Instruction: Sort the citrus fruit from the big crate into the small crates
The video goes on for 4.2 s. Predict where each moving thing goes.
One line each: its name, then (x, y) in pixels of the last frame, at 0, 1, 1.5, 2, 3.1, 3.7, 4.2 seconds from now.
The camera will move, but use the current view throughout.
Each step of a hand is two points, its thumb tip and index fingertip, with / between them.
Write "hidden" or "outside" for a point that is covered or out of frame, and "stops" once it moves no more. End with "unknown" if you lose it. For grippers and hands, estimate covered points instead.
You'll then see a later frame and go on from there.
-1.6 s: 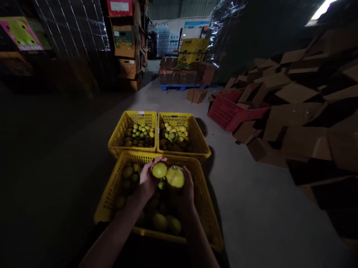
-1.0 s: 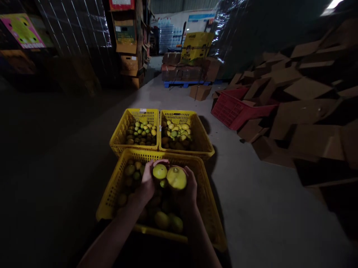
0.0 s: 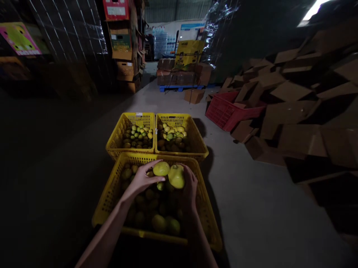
small yellow-green lemon: (161, 169) (157, 172) (156, 169) (156, 167) (159, 160) (159, 161) (159, 164)
large yellow lemon: (177, 176) (172, 177) (172, 172) (170, 171) (175, 164) (175, 166) (176, 171)
left hand: (165, 178)/(163, 162) (157, 164)/(160, 168) unknown
right hand: (183, 166)/(177, 166) (173, 175)/(175, 165) (169, 178)/(173, 163) (172, 169)/(169, 168) (177, 171)/(179, 162) (176, 168)/(174, 165) (177, 166)/(174, 162)

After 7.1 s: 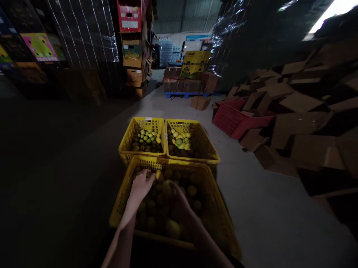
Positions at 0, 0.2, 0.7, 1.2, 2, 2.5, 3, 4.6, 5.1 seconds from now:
large yellow lemon: (167, 190) (189, 143) hidden hidden hidden hidden hidden hidden hidden
large yellow-green lemon: hidden hidden hidden hidden (202, 186) (198, 181) (199, 180) (188, 175) (187, 178)
left hand: (154, 173)/(152, 173) (156, 175)/(154, 173) (161, 184)/(157, 186) (164, 210)/(163, 196) (168, 174)/(167, 175) (160, 197)/(157, 194) unknown
right hand: (172, 179)/(171, 181) (204, 166)/(203, 160) (222, 178)/(218, 174) (206, 178)/(201, 175) (202, 173)/(198, 176) (200, 185)/(201, 177) (199, 175)/(197, 174) (185, 178)/(192, 169) (192, 175)/(187, 174)

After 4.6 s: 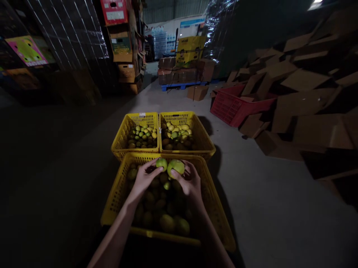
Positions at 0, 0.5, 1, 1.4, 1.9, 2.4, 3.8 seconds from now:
large yellow-green lemon: (176, 168) (173, 171) (175, 168) (176, 166) (172, 167) (173, 169) (170, 172)
left hand: (164, 168)/(161, 161) (158, 163)/(160, 165) (159, 165)/(161, 164) (161, 171)/(159, 158) (154, 164)/(156, 161) (158, 168)/(159, 161) (156, 164)/(158, 162)
right hand: (172, 172)/(180, 162) (178, 168)/(174, 167) unknown

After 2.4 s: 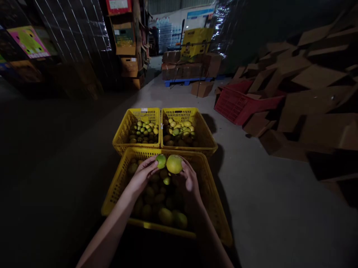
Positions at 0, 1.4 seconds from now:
right hand: (182, 161)/(177, 155) (173, 161)/(169, 163)

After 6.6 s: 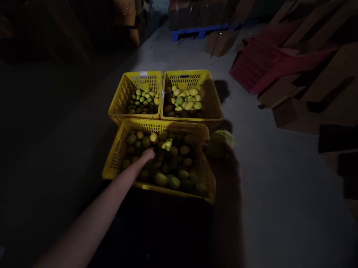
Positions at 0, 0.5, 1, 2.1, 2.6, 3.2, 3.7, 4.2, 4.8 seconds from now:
large bumpy yellow lemon: (222, 143) (218, 143) hidden (178, 139) (180, 137) (179, 144) (174, 143) (178, 135) (175, 133)
small pale green citrus fruit: hidden hidden (162, 125) (158, 134) (160, 135) (163, 139) (160, 138) (158, 130) (158, 127)
left hand: (156, 154)/(155, 151) (160, 152)/(158, 152) (160, 127)/(161, 129) (162, 140)/(157, 129) (162, 140)/(161, 129) (161, 133)/(167, 135) (159, 128)/(167, 134) (162, 140)/(155, 125) (155, 134)/(155, 124)

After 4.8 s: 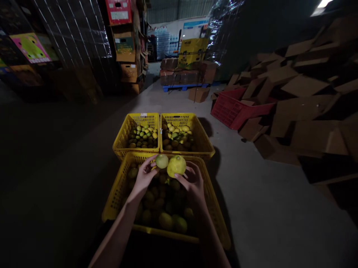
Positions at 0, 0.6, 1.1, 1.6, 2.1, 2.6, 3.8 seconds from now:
large bumpy yellow lemon: (177, 167) (173, 170) (174, 174) (181, 170) (180, 168) (173, 168) (176, 170)
left hand: (160, 168)/(159, 158) (155, 159)/(156, 162) (157, 159)/(162, 171) (169, 173)/(163, 159) (161, 166)/(160, 158) (164, 171)/(160, 156) (163, 170)/(155, 160)
right hand: (175, 175)/(184, 164) (176, 170)/(171, 167) (177, 172)/(172, 170) (172, 177)/(185, 165) (175, 175)/(184, 163) (171, 178)/(176, 161) (171, 175)/(180, 166)

